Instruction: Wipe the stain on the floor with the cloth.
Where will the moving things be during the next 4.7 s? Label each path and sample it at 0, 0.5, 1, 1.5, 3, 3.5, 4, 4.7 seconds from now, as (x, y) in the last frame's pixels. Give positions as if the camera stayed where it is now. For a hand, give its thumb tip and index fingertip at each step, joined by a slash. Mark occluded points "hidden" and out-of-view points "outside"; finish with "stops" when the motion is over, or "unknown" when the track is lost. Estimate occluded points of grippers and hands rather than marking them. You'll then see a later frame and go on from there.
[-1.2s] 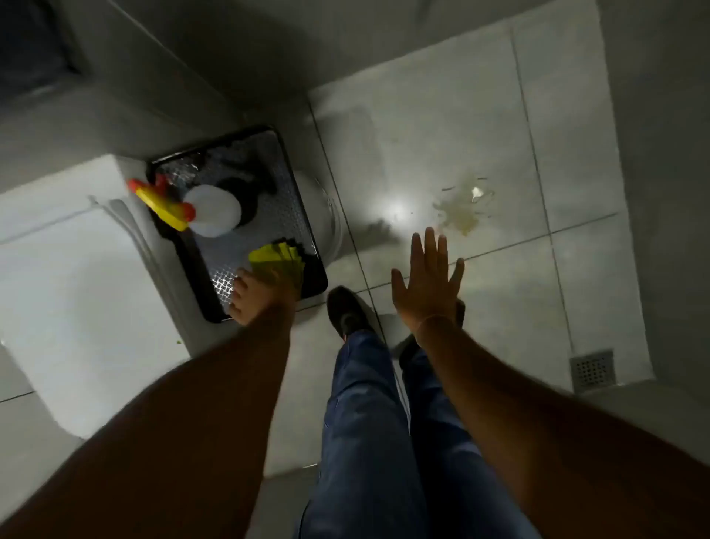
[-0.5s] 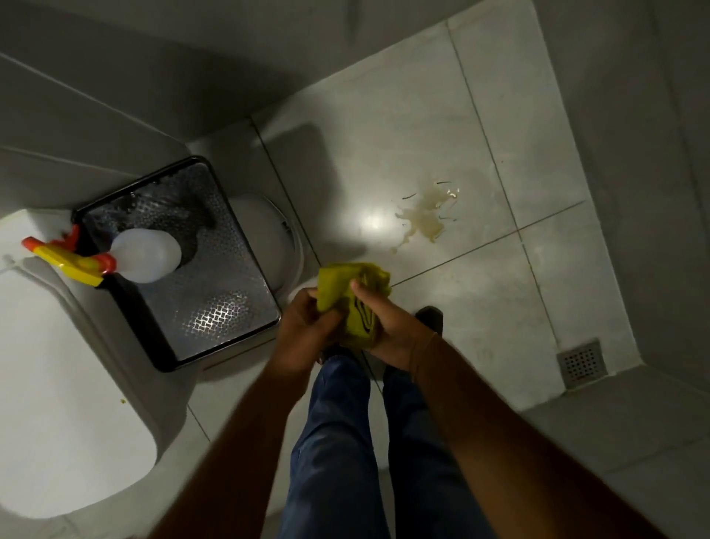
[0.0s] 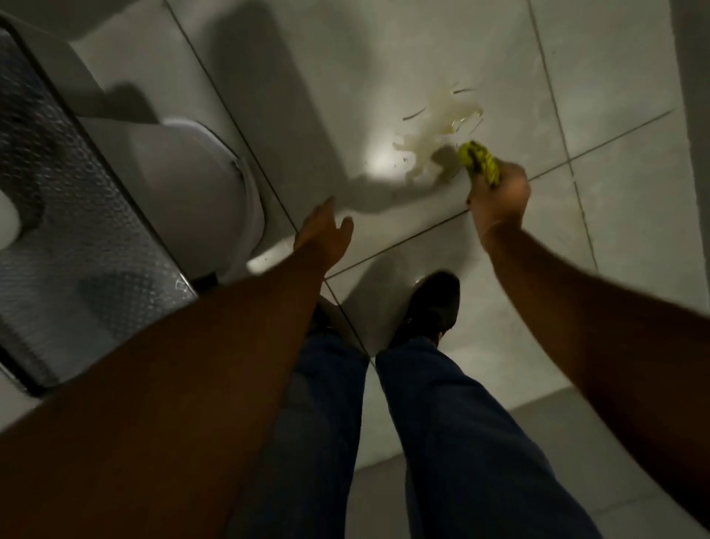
yellow cloth: (480, 162) (431, 171) (454, 171) (483, 166) (435, 164) (409, 170) (383, 152) (412, 138)
left hand: (347, 216)/(329, 195) (344, 196)/(329, 164) (341, 192)/(328, 161) (349, 198)/(335, 163) (363, 194)/(346, 152) (365, 200)/(348, 149) stops
right hand: (477, 175)/(481, 180) (425, 190)/(422, 164) (445, 191)/(443, 163) (478, 179)/(485, 154) (436, 177)/(424, 161) (417, 180)/(399, 172) (383, 158)/(370, 144) (420, 153)/(401, 135)

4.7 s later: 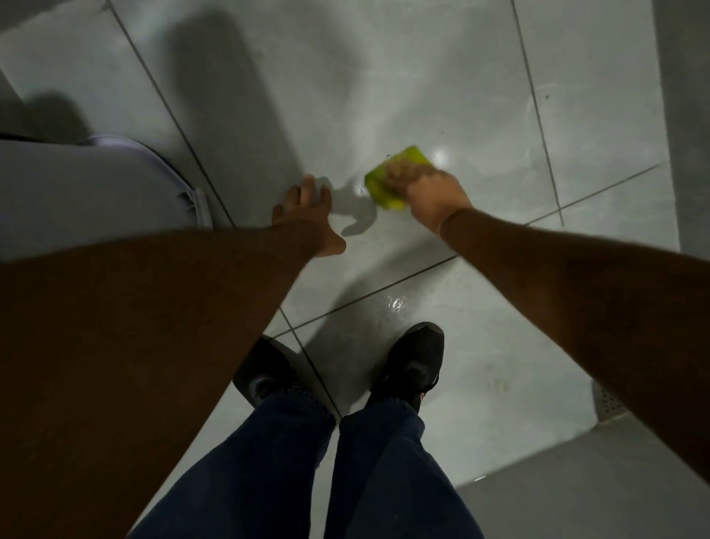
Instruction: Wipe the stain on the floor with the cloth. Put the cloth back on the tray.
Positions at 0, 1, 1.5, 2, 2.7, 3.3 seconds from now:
yellow cloth: (398, 178) (361, 190) (402, 158) (451, 118) (404, 167) (332, 268)
left hand: (337, 246)/(325, 187) (331, 251)/(326, 188) (331, 247)/(325, 187) (331, 247)/(325, 188) (332, 247)/(323, 188) (304, 429)/(266, 307)
right hand: (407, 195)/(386, 174) (353, 221)/(346, 194) (393, 172)/(392, 148) (451, 125)/(450, 115) (397, 187)/(399, 163) (340, 286)/(336, 259)

